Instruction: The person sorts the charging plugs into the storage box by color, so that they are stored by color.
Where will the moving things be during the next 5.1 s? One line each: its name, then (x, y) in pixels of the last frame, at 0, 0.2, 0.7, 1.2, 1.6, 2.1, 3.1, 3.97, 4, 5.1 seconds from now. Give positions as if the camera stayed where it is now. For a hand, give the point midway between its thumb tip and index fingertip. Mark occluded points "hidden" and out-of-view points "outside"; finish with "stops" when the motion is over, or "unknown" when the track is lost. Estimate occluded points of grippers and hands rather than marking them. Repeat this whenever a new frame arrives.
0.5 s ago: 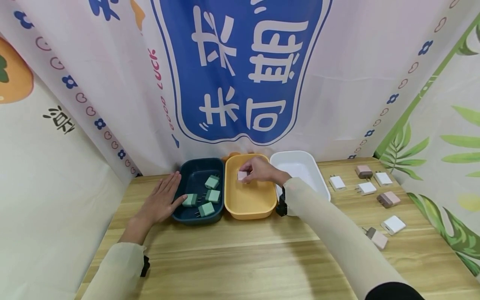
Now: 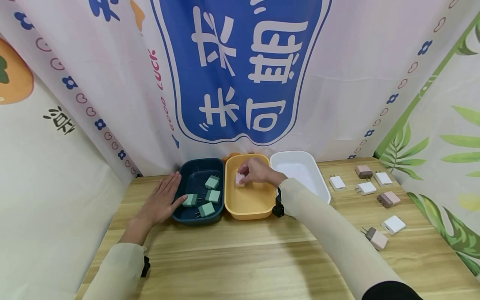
right hand: (232, 178) (232, 177) (234, 177) (242, 177) (255, 176) (272, 181) (305, 192) (333, 207) (335, 207) (362, 232)

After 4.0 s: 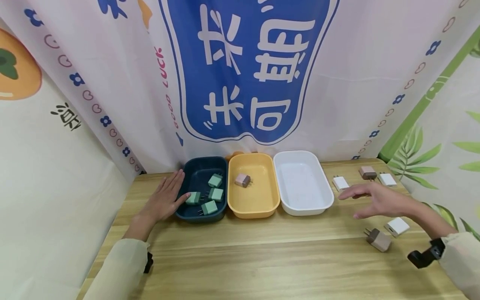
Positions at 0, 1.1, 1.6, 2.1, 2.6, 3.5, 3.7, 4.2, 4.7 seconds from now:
pink charging plug: (379, 240) (379, 240) (379, 241) (379, 241) (373, 237) (364, 223) (364, 218) (363, 206) (355, 198)
right hand: (338, 208) (366, 233) (369, 239) (369, 240) (361, 236) (354, 222) (354, 217) (355, 206) (346, 197)

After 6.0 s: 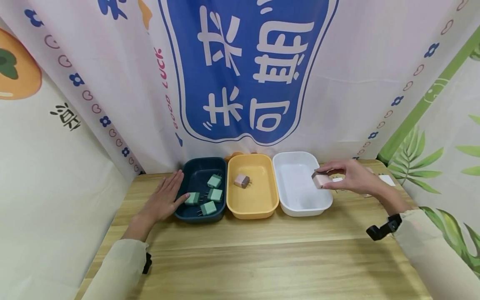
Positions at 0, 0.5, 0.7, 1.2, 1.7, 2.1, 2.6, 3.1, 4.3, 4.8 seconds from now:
pink charging plug: (321, 179) (306, 174) (299, 173) (289, 170) (278, 169) (270, 169) (264, 172) (261, 175) (260, 187) (260, 187)
right hand: (312, 180) (297, 175) (290, 173) (279, 170) (268, 169) (260, 169) (254, 172) (250, 175) (249, 177) (255, 174)

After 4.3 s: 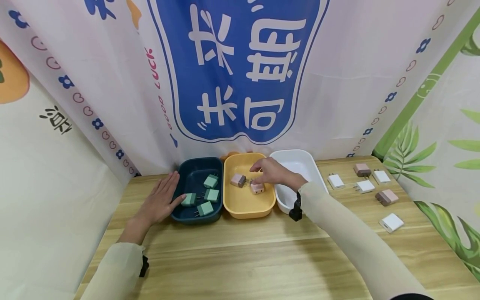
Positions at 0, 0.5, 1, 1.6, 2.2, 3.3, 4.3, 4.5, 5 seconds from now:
right hand: (245, 177) (251, 174) (263, 171) (282, 172) (300, 176) (343, 185) (367, 193) (370, 194) (374, 196)

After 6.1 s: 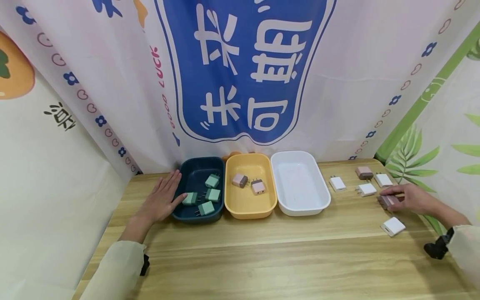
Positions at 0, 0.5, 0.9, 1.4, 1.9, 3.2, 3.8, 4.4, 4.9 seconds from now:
pink charging plug: (389, 202) (388, 199) (384, 194) (373, 188) (361, 185) (323, 183) (305, 183) (290, 184) (279, 185)
right hand: (375, 201) (374, 199) (370, 194) (361, 188) (349, 184) (312, 184) (294, 185) (279, 187) (267, 187)

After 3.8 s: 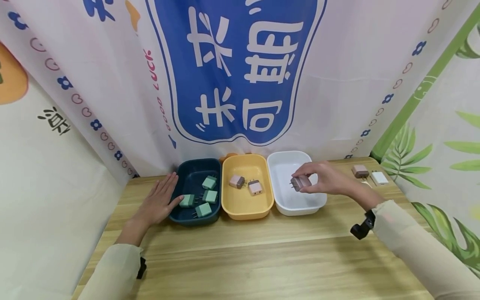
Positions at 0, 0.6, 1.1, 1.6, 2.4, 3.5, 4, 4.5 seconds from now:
pink charging plug: (301, 182) (286, 184) (275, 185) (264, 188) (258, 194) (255, 202) stops
right hand: (290, 185) (275, 187) (264, 187) (253, 189) (246, 194) (249, 191) (261, 184) (281, 178)

